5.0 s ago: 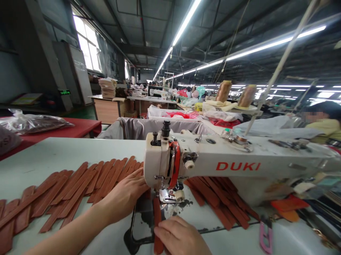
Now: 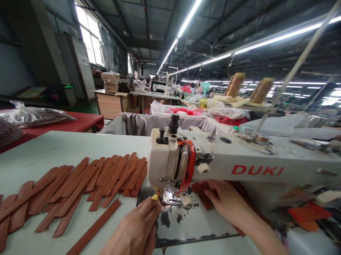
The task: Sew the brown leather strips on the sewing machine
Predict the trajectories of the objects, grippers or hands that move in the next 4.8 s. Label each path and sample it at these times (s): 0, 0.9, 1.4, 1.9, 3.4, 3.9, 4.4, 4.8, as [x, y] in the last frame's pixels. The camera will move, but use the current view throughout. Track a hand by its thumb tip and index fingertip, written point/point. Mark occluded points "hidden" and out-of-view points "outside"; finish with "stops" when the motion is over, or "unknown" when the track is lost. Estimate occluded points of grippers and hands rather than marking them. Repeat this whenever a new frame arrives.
brown leather strip: [158, 200] [135, 174] [139, 179] stops
brown leather strip: [204, 196] [181, 216] [159, 234] [161, 231] [159, 196] [158, 226] [160, 223] [160, 220]
left hand: [150, 227]/[169, 209] [119, 210]/[139, 193] [129, 235]/[146, 215] [151, 229]/[173, 212] [156, 187]/[160, 191] [160, 219]/[156, 212] [150, 231]/[170, 218] [149, 229]/[170, 216]

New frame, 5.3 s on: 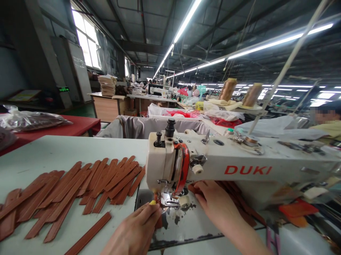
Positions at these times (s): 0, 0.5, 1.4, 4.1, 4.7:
brown leather strip: [158, 211] [157, 201] [140, 183] hidden hidden
brown leather strip: [196, 190] [201, 196] [160, 231] [160, 223] [159, 228]
brown leather strip: hidden [225, 222] [230, 232] stops
left hand: [154, 225]/[166, 212] [150, 227]/[166, 216] [125, 219]/[151, 203] [151, 225]/[157, 221] [151, 228]/[166, 215]
right hand: [200, 195]/[194, 191] [203, 184]/[205, 196] [159, 238]/[154, 235] unknown

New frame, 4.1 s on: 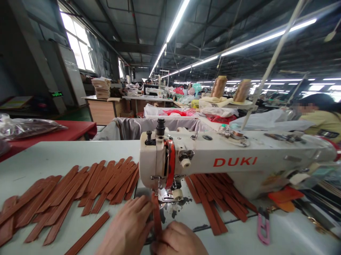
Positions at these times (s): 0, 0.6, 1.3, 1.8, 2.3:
brown leather strip: [157, 218] [157, 223] [155, 199] [138, 180] [134, 177]
brown leather strip: hidden hidden hidden [223, 201] [155, 229]
left hand: [149, 220]/[155, 216] [148, 223]/[162, 210] [147, 224]/[161, 206] [137, 201]/[152, 195] [125, 207]/[146, 199]

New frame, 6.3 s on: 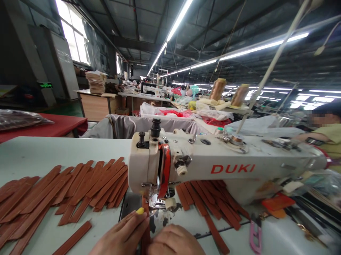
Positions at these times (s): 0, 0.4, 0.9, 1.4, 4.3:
brown leather strip: [145, 225] [146, 208] [146, 203] [129, 180] [125, 187]
brown leather strip: hidden hidden [199, 193] hidden [143, 226]
left hand: [132, 240]/[153, 223] [131, 242]/[157, 223] [125, 235]/[145, 212] [121, 196]/[138, 195] [138, 225]/[141, 223]

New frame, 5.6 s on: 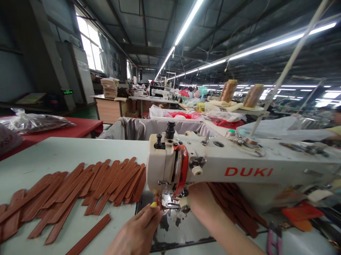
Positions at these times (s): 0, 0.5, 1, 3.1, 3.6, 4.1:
brown leather strip: [159, 205] [143, 183] [143, 179] hidden hidden hidden
brown leather strip: hidden [198, 188] [158, 234] hidden hidden [158, 224]
left hand: [149, 227]/[165, 213] [141, 205]/[153, 200] [133, 208]/[153, 199] unknown
right hand: [185, 189]/[180, 193] [199, 189]/[194, 192] [163, 239]/[157, 246] unknown

